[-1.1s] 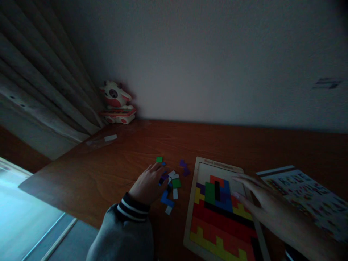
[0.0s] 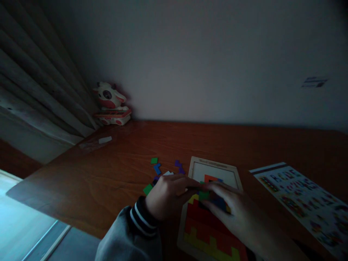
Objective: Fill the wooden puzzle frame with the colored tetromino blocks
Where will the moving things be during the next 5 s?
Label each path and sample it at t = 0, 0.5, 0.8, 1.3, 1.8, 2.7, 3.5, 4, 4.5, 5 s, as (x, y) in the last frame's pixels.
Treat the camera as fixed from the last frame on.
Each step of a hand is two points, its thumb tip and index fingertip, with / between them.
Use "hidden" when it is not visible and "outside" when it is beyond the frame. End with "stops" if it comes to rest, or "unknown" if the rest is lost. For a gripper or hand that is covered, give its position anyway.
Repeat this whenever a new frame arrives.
green square block: (202, 184) (212, 183) (214, 183) (196, 172) (195, 177) (195, 181) stops
blue zigzag block: (158, 168) (158, 168) (158, 168) (158, 168) (158, 168) (163, 168) (199, 167) (198, 175) stops
left hand: (196, 191)/(201, 188) (161, 172)/(161, 164) (157, 172)/(162, 171) (158, 172)/(161, 170) (157, 172)/(161, 168) (165, 170)/(166, 163) (195, 190)/(197, 181) (203, 203)/(203, 194) (194, 197)/(196, 187) (154, 191)/(157, 183)
right hand: (205, 198)/(198, 190) (219, 188)/(216, 185) (222, 185)/(217, 183) (199, 174)/(195, 168) (199, 176)/(194, 174) (197, 177)/(196, 176) (204, 165)/(200, 163) (202, 171)/(201, 172) (203, 172)/(201, 172) (210, 164)/(208, 166)

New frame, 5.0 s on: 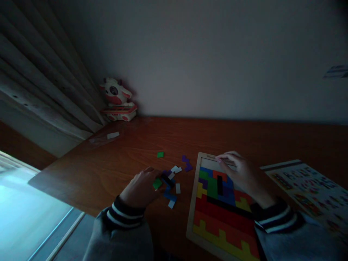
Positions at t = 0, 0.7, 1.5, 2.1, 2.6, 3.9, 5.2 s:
green square block: (157, 184) hidden hidden hidden (159, 185) (175, 178) (241, 185)
blue L-shaped block: (169, 196) (169, 196) (172, 192) (190, 173) (172, 165) (157, 168) (157, 168)
left hand: (162, 184)/(164, 177) (164, 182)/(174, 177) (168, 194)/(175, 190) (189, 176)/(191, 174) (169, 166)/(172, 164) (173, 181)/(170, 179) (171, 174)/(174, 169)
right hand: (218, 159)/(216, 161) (222, 158)/(221, 159) (223, 158)/(220, 159) (214, 168)/(211, 167) (212, 169)/(209, 169) (222, 159)/(218, 159) (234, 179)/(236, 178)

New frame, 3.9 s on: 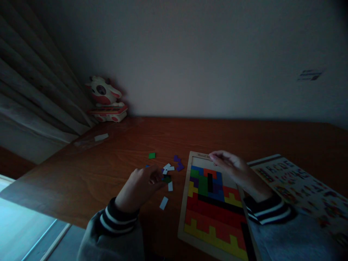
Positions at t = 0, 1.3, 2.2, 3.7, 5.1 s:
green square block: (166, 179) (229, 182) (226, 183) stops
green square block: (152, 155) (152, 155) (152, 155) (154, 166) (224, 173)
left hand: (165, 182)/(162, 181) (162, 175)/(165, 170) (159, 175)/(164, 171) (157, 166)/(159, 165) (194, 190)/(198, 187)
right hand: (212, 158)/(208, 158) (223, 176)/(225, 175) (223, 166)/(227, 165) (220, 162)/(219, 163) (223, 170)/(223, 171)

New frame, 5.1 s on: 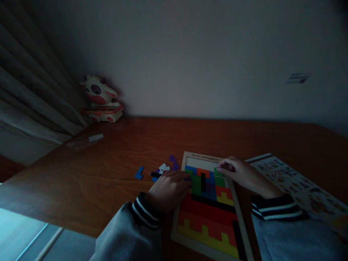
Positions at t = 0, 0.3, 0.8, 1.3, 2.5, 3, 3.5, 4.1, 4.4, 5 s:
black straight bar block: (156, 175) (156, 175) (156, 175) (156, 175) (161, 171) (214, 171) (231, 171) (225, 178) (227, 182) (226, 182)
left hand: (189, 189)/(192, 186) (189, 189)/(193, 187) (189, 189)/(192, 187) (187, 188)/(191, 183) (153, 175)/(162, 173) (200, 180)/(204, 176) (188, 182)/(194, 175) (186, 182)/(191, 176) (183, 183)/(193, 177) (186, 181)/(191, 182)
right hand: (218, 169)/(218, 171) (216, 172)/(216, 171) (214, 171)/(215, 167) (214, 172)/(215, 167) (223, 168)/(221, 168) (207, 180)/(202, 179) (231, 168)/(228, 163) (226, 171)/(223, 170) (225, 172)/(223, 172) (221, 175)/(223, 169)

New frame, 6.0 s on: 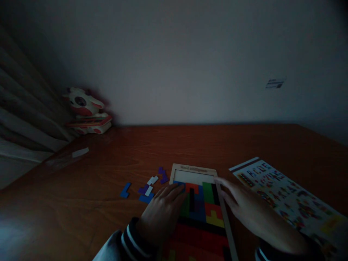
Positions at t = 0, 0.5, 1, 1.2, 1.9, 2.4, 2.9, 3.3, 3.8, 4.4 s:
blue L-shaped block: (126, 191) (126, 191) (126, 191) (126, 191) (133, 186) (139, 182) (136, 183) (134, 185) (132, 186) hidden
purple zigzag block: (163, 175) (163, 175) (163, 175) (163, 175) (163, 175) (162, 178) (161, 181) (164, 181) (159, 184) (153, 187)
blue angled block: (145, 199) (145, 199) (145, 199) (146, 199) (149, 199) hidden hidden hidden hidden (146, 207)
left hand: (176, 206)/(190, 195) (179, 205)/(190, 197) (179, 203)/(187, 198) (163, 195)/(162, 179) (158, 207)/(142, 175) (167, 188)/(171, 173) (161, 187)/(163, 173) (158, 186)/(165, 176) (156, 194)/(163, 186) (140, 191)/(144, 186)
right hand: (222, 190)/(210, 182) (219, 193)/(204, 182) (217, 193)/(207, 182) (215, 195)/(209, 181) (213, 196)/(210, 181) (212, 196)/(209, 181) (213, 194)/(208, 181) (215, 193)/(209, 180) (218, 192)/(209, 182) (201, 194)/(196, 184)

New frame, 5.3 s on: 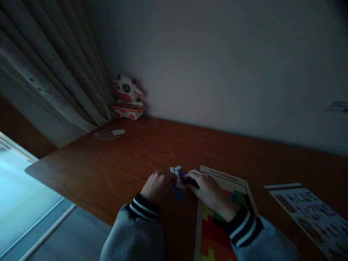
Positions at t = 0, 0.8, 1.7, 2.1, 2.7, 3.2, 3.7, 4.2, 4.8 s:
purple zigzag block: (184, 178) (184, 175) (184, 179) (189, 179) (188, 180) (197, 180) (245, 180) (226, 186) (238, 184)
left hand: (174, 180)/(178, 181) (173, 182)/(180, 182) (175, 181)/(181, 182) (176, 180)/(181, 181) (176, 181)/(182, 182) (177, 180)/(181, 181) (192, 188)/(195, 187) (194, 187)/(197, 187) (197, 189)/(197, 190)
right hand: (188, 185)/(183, 181) (185, 182)/(180, 174) (186, 182)/(183, 181) (192, 182)/(188, 178) (191, 185)/(189, 180) (197, 184)/(193, 183) (247, 183)/(241, 180) (229, 189)/(221, 187) (241, 187)/(234, 184)

